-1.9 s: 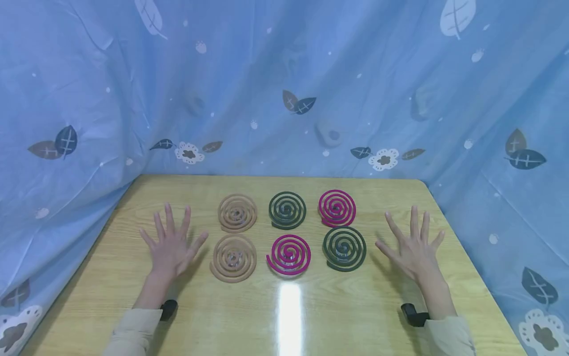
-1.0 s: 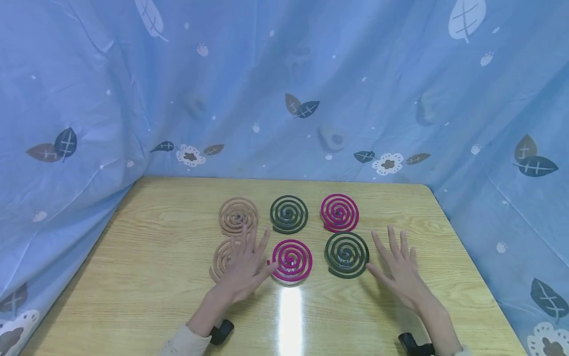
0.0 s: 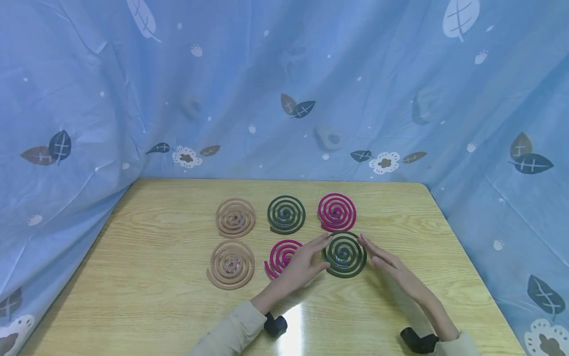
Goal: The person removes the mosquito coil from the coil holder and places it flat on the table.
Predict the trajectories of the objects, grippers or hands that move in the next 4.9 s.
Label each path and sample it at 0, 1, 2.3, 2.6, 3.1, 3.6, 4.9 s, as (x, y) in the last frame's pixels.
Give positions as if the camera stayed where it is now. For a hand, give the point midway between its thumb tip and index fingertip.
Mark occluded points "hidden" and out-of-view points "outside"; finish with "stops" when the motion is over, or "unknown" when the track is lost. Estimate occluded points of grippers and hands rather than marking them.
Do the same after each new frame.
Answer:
dark green mosquito coil: (344, 254) (344, 256) (349, 254) (351, 254) (357, 257) (363, 259) (380, 268)
left hand: (333, 251) (331, 252) (337, 253) (339, 253) (344, 257) (349, 259) (367, 268)
right hand: (370, 247) (365, 258) (372, 261) (375, 261) (382, 263) (388, 264) (405, 271)

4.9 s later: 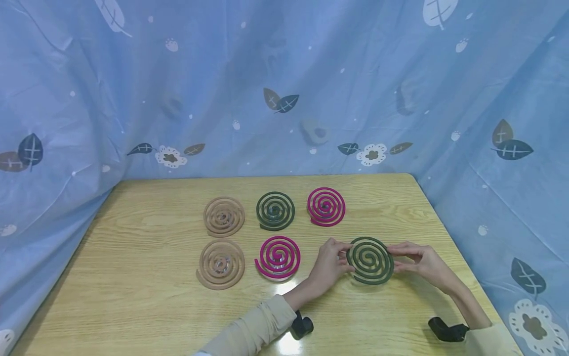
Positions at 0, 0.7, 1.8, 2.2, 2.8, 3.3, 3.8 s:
left hand: (357, 261) (359, 268) (358, 262) (358, 258) (358, 259) (362, 260) (354, 233)
right hand: (394, 261) (395, 269) (394, 264) (393, 261) (392, 261) (397, 258) (396, 241)

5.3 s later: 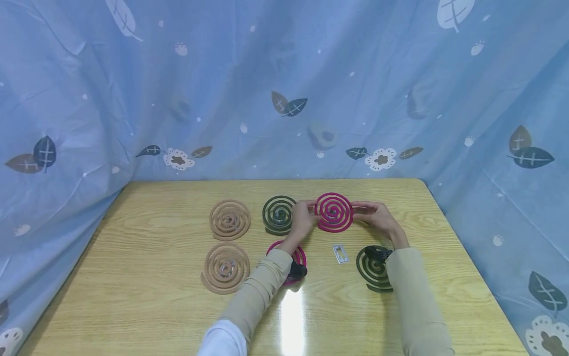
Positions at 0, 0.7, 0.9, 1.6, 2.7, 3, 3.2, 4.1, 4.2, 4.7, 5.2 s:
magenta mosquito coil: (333, 212) (335, 212) (336, 211) (346, 212) (365, 218) stops
left hand: (321, 210) (321, 210) (323, 209) (332, 212) (351, 218) (352, 218) (352, 220) (351, 220) (351, 220) (349, 219) (361, 216)
right hand: (355, 212) (356, 212) (358, 212) (368, 212) (386, 220) (387, 223) (387, 223) (385, 222) (385, 223) (384, 223) (392, 218)

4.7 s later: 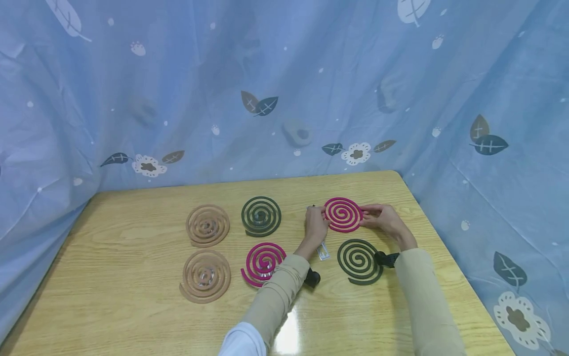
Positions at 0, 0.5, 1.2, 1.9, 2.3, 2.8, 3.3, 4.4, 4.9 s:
left hand: (329, 216) (340, 212) (329, 243) (259, 263) (253, 261) (253, 263) (253, 262) (254, 265) (257, 269)
right hand: (363, 216) (370, 211) (345, 244) (318, 272) (300, 270) (291, 265) (288, 266) (293, 265) (296, 267)

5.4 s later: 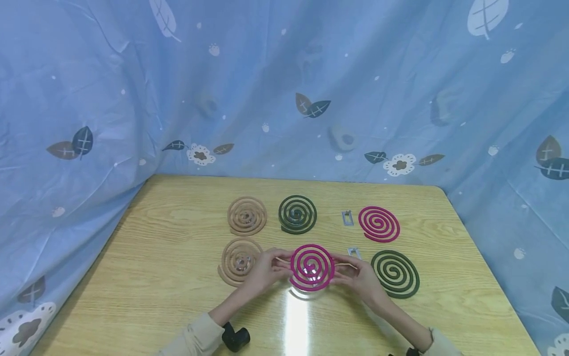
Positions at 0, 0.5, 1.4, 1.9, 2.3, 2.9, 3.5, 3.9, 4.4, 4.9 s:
magenta mosquito coil: (312, 267) (310, 267) (353, 276) (337, 278) (331, 275) (331, 282) (330, 276) (330, 271) stops
left hand: (296, 266) (293, 264) (338, 274) (323, 276) (316, 277) (315, 280) (315, 275) (315, 268) (314, 267) (313, 272)
right hand: (332, 271) (328, 270) (374, 280) (358, 282) (351, 280) (351, 285) (351, 281) (350, 275) stops

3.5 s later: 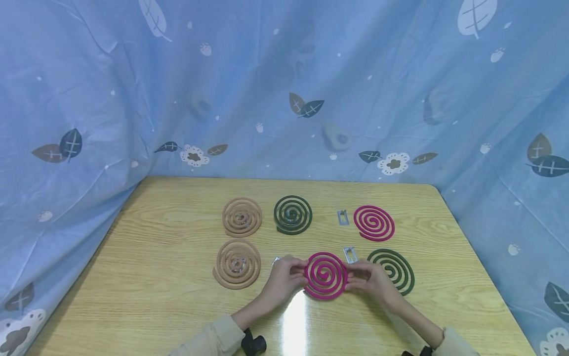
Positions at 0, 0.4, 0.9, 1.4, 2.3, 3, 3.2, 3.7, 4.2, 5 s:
left hand: (310, 275) (310, 268) (309, 268) (308, 272) (314, 242) (299, 221) (296, 217) (288, 208) (282, 212) (282, 212)
right hand: (346, 281) (346, 274) (343, 272) (343, 273) (330, 250) (321, 228) (317, 222) (311, 212) stops

